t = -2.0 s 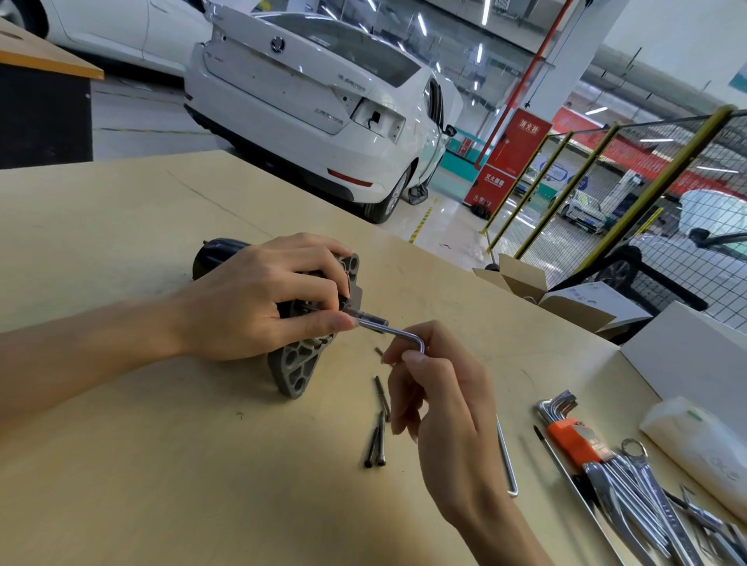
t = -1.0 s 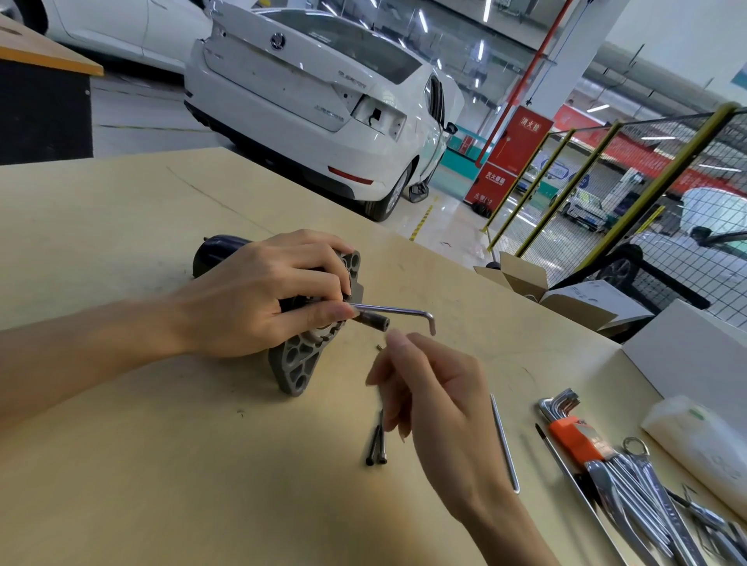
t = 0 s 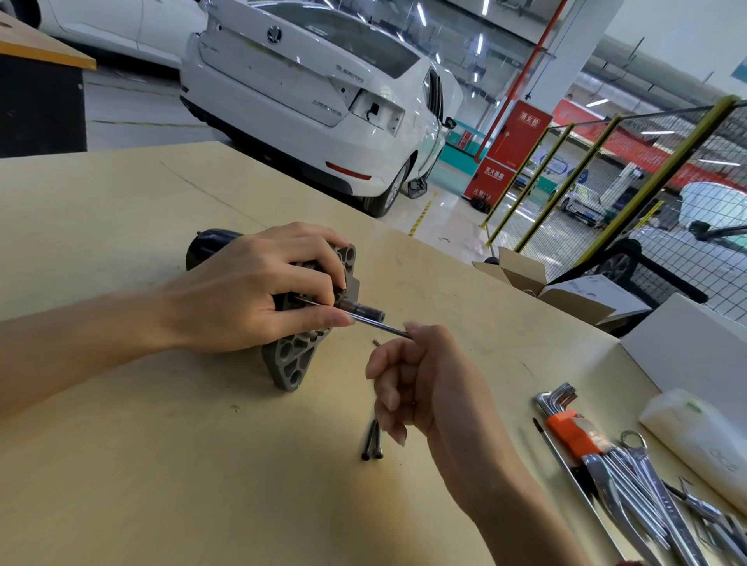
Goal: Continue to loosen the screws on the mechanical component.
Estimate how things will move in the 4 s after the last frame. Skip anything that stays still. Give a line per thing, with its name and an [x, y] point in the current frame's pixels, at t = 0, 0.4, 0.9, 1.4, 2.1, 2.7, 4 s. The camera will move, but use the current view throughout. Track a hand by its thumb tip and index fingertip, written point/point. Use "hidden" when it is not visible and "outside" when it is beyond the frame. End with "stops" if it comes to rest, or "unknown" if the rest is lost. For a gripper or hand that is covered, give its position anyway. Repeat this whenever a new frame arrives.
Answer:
right hand: [400, 328]/[365, 386] [399, 324]/[380, 372] [393, 321]/[387, 357] [399, 311]/[404, 384] [397, 364]/[360, 380] [396, 369]/[358, 374] [404, 343]/[363, 342]

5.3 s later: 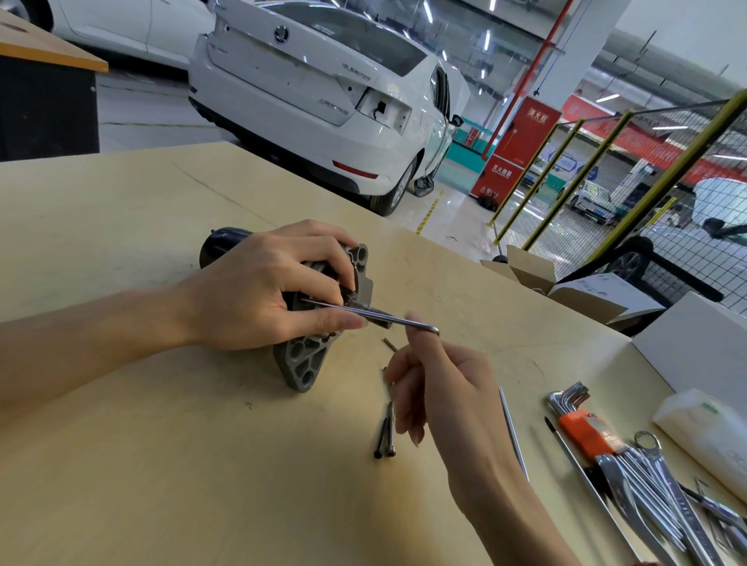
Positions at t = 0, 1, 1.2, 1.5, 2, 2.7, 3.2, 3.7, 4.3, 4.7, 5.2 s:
right hand: [405, 316]/[385, 386] [420, 315]/[395, 378] [416, 312]/[395, 375] [411, 314]/[396, 378] [403, 317]/[384, 374] [401, 318]/[383, 376] [400, 318]/[379, 376] [409, 308]/[373, 377] [451, 305]/[371, 378] [448, 306]/[371, 379] [444, 307]/[370, 382]

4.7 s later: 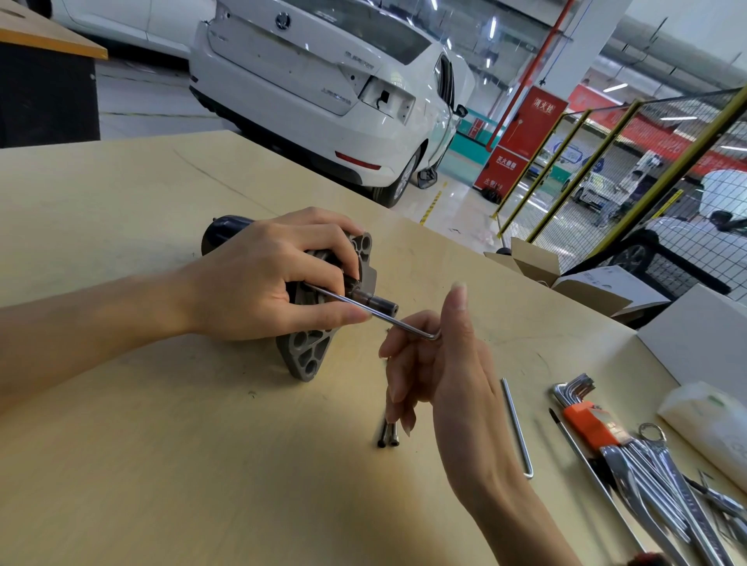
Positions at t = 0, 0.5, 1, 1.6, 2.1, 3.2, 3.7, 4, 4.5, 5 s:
right hand: [454, 294]/[376, 367] [451, 295]/[375, 370] [449, 297]/[372, 374] [458, 297]/[373, 376] [440, 294]/[401, 371] [418, 334]/[376, 338] [421, 319]/[397, 333] [436, 308]/[398, 350] [449, 285]/[387, 369] [414, 302]/[378, 358]

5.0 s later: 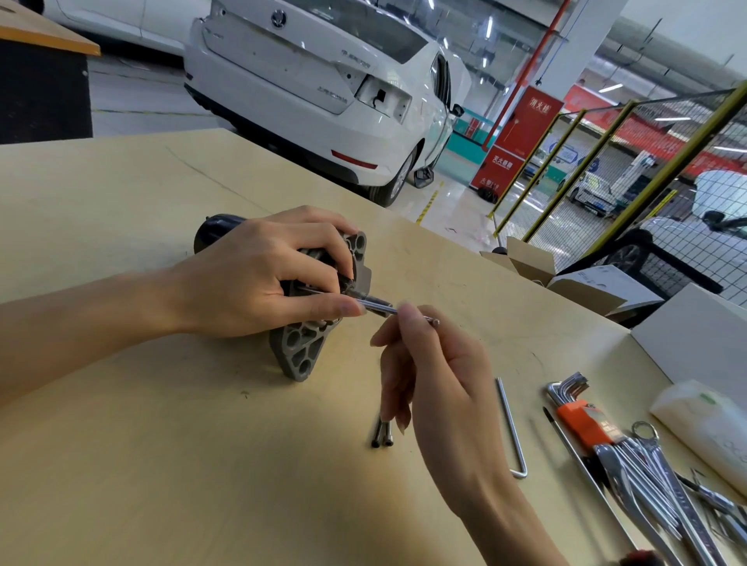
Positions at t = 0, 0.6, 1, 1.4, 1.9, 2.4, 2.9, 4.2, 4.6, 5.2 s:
right hand: [408, 301]/[372, 358] [415, 326]/[368, 348] [414, 339]/[369, 333] [425, 303]/[387, 333] [427, 304]/[393, 364] [417, 348]/[371, 354] [427, 314]/[394, 312] [415, 332]/[380, 337] [417, 318]/[399, 308] [449, 291]/[389, 332]

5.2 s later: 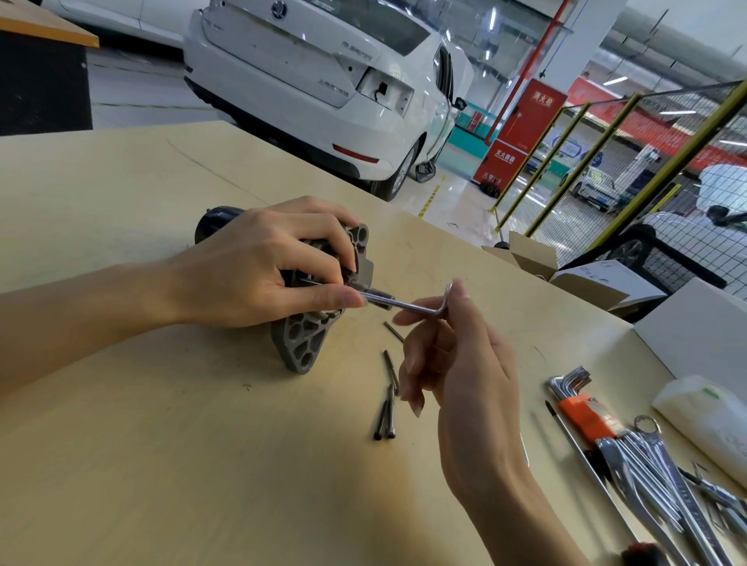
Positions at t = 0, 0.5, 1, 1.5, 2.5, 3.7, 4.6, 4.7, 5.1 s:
silver L-shaped hex key: [383, 300] [377, 298] [374, 300] [378, 292] [402, 300] [374, 295] [374, 302] [372, 301] [378, 293]
left hand: [354, 296]/[339, 305] [356, 297]/[340, 300] [357, 300]/[336, 302] [355, 297]/[343, 295] [346, 337]/[342, 285] [353, 293]/[349, 292] [351, 297]/[344, 302] [351, 297]/[347, 301] [351, 289]/[346, 296]
right hand: [452, 283]/[391, 325] [440, 295]/[388, 299] [426, 338]/[384, 309] [429, 307]/[405, 297] [458, 285]/[416, 305] [408, 287]/[377, 274] [417, 318]/[385, 315] [421, 312]/[393, 296] [449, 276]/[418, 335]

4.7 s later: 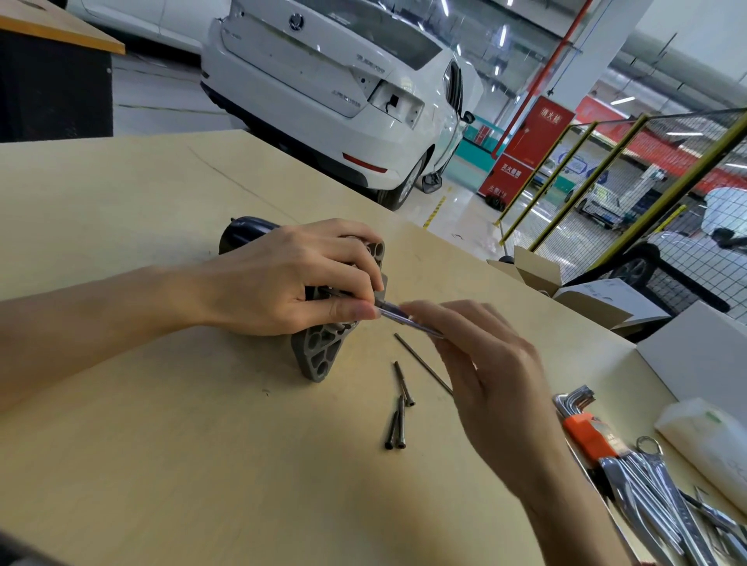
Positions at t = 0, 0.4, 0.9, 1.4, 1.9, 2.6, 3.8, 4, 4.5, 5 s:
right hand: [436, 327]/[409, 310] [464, 294]/[433, 349] [440, 308]/[423, 322] [449, 302]/[413, 329] [427, 326]/[414, 365] [420, 305]/[421, 362] [427, 318]/[403, 324] [435, 328]/[405, 314] [423, 316]/[408, 366] [432, 324]/[416, 304]

